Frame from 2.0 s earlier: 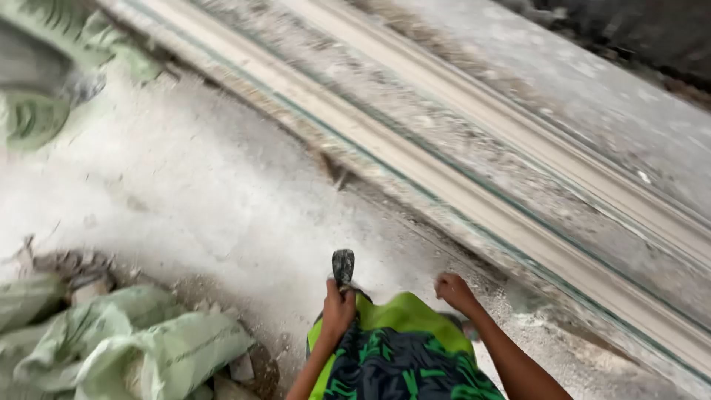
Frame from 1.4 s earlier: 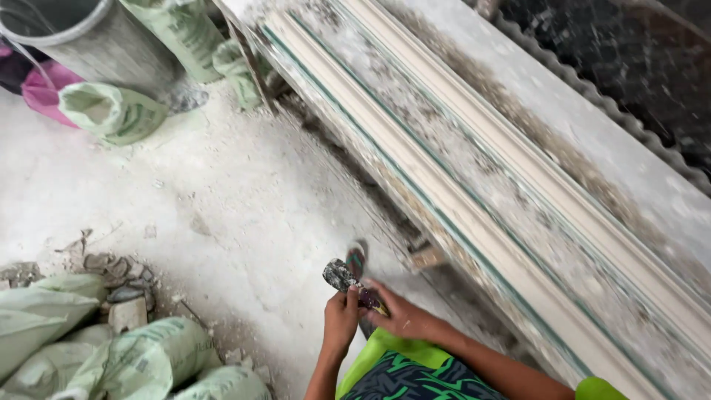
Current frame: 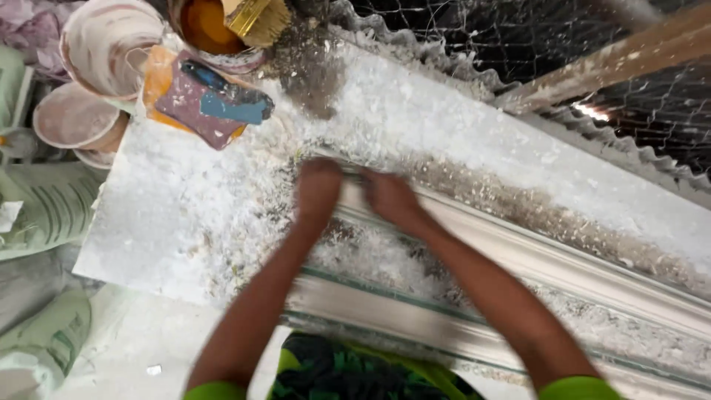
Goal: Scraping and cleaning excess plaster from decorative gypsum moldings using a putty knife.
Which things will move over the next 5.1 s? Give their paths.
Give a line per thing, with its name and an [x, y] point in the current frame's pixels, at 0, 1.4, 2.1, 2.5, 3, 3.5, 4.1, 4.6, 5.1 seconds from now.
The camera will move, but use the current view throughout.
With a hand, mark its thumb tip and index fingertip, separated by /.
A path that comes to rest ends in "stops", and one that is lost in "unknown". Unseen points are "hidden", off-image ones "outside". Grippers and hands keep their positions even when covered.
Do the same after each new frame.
plaster-covered putty knife with dark purple handle: [351, 174] [357, 178] [442, 210] [422, 209] [473, 232] [479, 235] [491, 235] [530, 246] [435, 196]
left hand: [330, 178]/[331, 176] [360, 199]/[357, 190] [435, 217]/[430, 211] [397, 205]/[418, 211] [454, 228]/[470, 230] [461, 232]/[458, 231] [474, 231]/[476, 224] [516, 244]/[522, 240] [415, 189]/[436, 187]
right hand: [370, 193]/[359, 177] [375, 229]/[360, 223] [501, 299]/[519, 291] [501, 296]/[523, 290] [501, 296]/[520, 284] [500, 294]/[519, 283] [499, 295]/[516, 281] [499, 290]/[517, 278] [534, 294]/[545, 284]

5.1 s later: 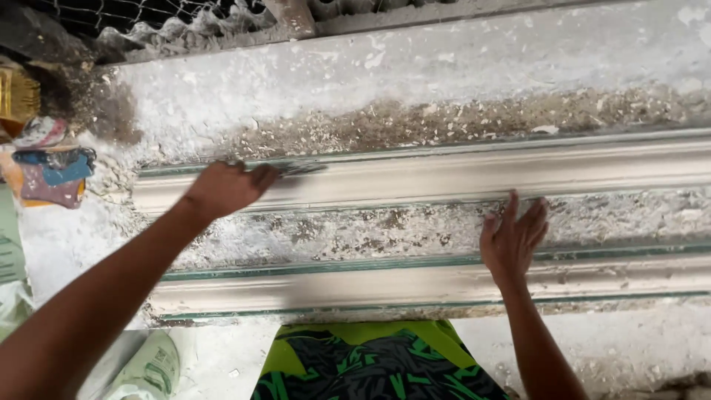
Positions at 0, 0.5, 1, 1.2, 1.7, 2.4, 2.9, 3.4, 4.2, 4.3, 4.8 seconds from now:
plaster-covered putty knife with dark purple handle: [282, 172] [286, 169] [289, 166] [313, 160] [350, 160] [356, 168] [381, 174] [518, 155] [441, 174] [393, 180] [609, 167]
left hand: [248, 178]/[276, 163] [309, 162]/[315, 163] [277, 172]/[287, 161] [303, 169]/[310, 163] [337, 163]/[337, 159] [341, 179]/[354, 174] [357, 180]/[373, 171] [509, 165]/[507, 162] [428, 186]/[431, 172] [360, 188]/[390, 175] [598, 172]/[573, 178]
right hand: [494, 214]/[521, 193] [486, 219]/[511, 199] [490, 219]/[511, 198] [487, 218]/[511, 198] [479, 226]/[505, 205] [480, 227]/[508, 207] [481, 220]/[509, 198] [490, 217]/[510, 194] [624, 222]/[656, 199] [626, 223]/[659, 201] [639, 230]/[664, 205]

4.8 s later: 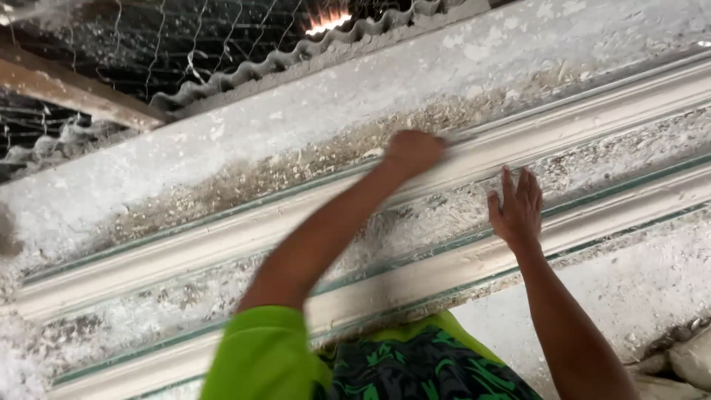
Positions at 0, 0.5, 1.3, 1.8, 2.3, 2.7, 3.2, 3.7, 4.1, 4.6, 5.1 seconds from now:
plaster-covered putty knife with dark purple handle: [450, 141] [391, 150] [515, 115] [472, 137] [399, 172] [578, 125] [501, 126] [432, 146] [598, 108] [612, 111] [491, 143]
left hand: [442, 148]/[428, 157] [382, 156]/[379, 159] [498, 125]/[495, 127] [452, 151]/[459, 137] [382, 179]/[403, 164] [555, 140]/[552, 136] [494, 129]/[482, 130] [425, 158]/[419, 143] [583, 122]/[586, 114] [593, 127]/[593, 119] [491, 154]/[478, 139]
right hand: [491, 190]/[507, 164] [486, 186]/[507, 160] [485, 191]/[504, 164] [461, 203]/[481, 176] [612, 172]/[639, 149] [618, 175]/[639, 149] [614, 174]/[632, 146] [611, 173]/[633, 146] [612, 175]/[627, 148] [610, 175]/[631, 145] outside

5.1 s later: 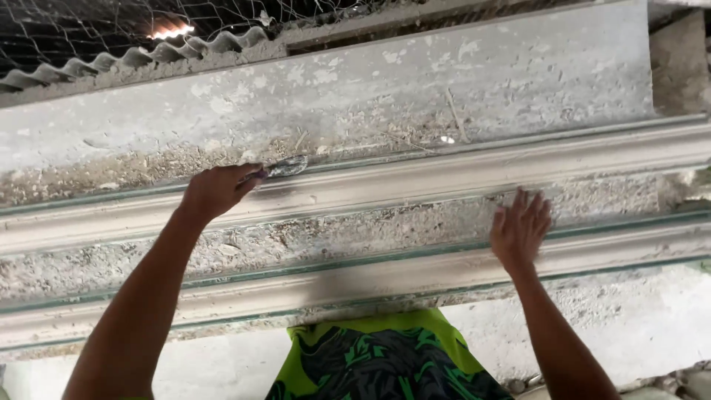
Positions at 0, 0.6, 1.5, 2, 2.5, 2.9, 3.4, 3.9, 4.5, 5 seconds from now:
plaster-covered putty knife with dark purple handle: [270, 171] [341, 176] [465, 158] [393, 172] [373, 164] [468, 158] [360, 166] [471, 151] [461, 143] [442, 149]
left hand: [262, 182]/[262, 166] [319, 182]/[336, 171] [444, 170]/[439, 172] [379, 183]/[389, 165] [371, 174]/[367, 169] [449, 165]/[444, 159] [358, 174]/[358, 158] [454, 157]/[470, 143] [447, 148]/[450, 145] [432, 157]/[439, 146]
right hand: [492, 206]/[518, 186] [496, 211]/[517, 188] [491, 208]/[517, 185] [497, 207]/[524, 184] [508, 214]/[526, 189] [555, 206]/[576, 185] [552, 203]/[580, 183] [560, 203]/[584, 182] [550, 203]/[580, 182] [550, 204]/[579, 184]

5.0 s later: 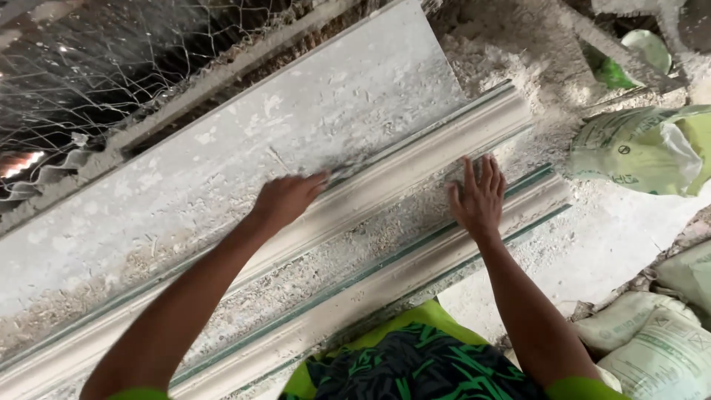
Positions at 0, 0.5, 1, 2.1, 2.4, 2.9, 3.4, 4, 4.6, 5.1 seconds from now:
plaster-covered putty knife with dark purple handle: [330, 179] [350, 171] [352, 165] [497, 78] [344, 161] [490, 84] [478, 94] [313, 234] outside outside
left hand: [323, 192]/[327, 176] [340, 181]/[342, 179] [341, 184]/[349, 166] [503, 85]/[478, 114] [348, 178]/[350, 163] [485, 91]/[476, 101] [471, 105]/[476, 88] [324, 252]/[316, 249] outside outside
right hand: [453, 185]/[470, 157] [448, 184]/[465, 156] [447, 183]/[463, 156] [449, 183]/[463, 153] [450, 177]/[467, 149] [452, 183]/[466, 152] [449, 177]/[467, 147] [441, 161]/[442, 141] [234, 367]/[238, 372] outside

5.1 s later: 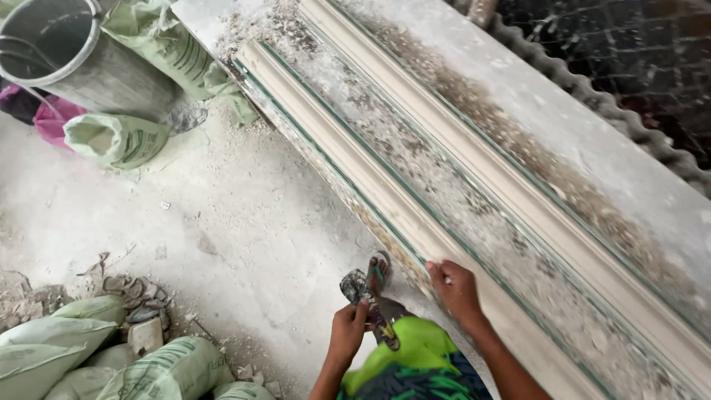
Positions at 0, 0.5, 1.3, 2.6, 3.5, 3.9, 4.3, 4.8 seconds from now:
plaster-covered putty knife with dark purple handle: [366, 303] [336, 119] [329, 52] [302, 37] [350, 62] [341, 42] [349, 53] [375, 89]
left hand: [363, 299]/[372, 313] [335, 118]/[344, 136] [318, 51]/[321, 49] [293, 37]/[290, 32] [339, 54]/[351, 62] [329, 36]/[339, 44] [339, 47]/[348, 53] [361, 80]/[373, 86]
right hand: [429, 268]/[428, 265] [346, 135]/[345, 114] [326, 58]/[333, 51] [426, 203]/[443, 200] [426, 192]/[446, 194] stops

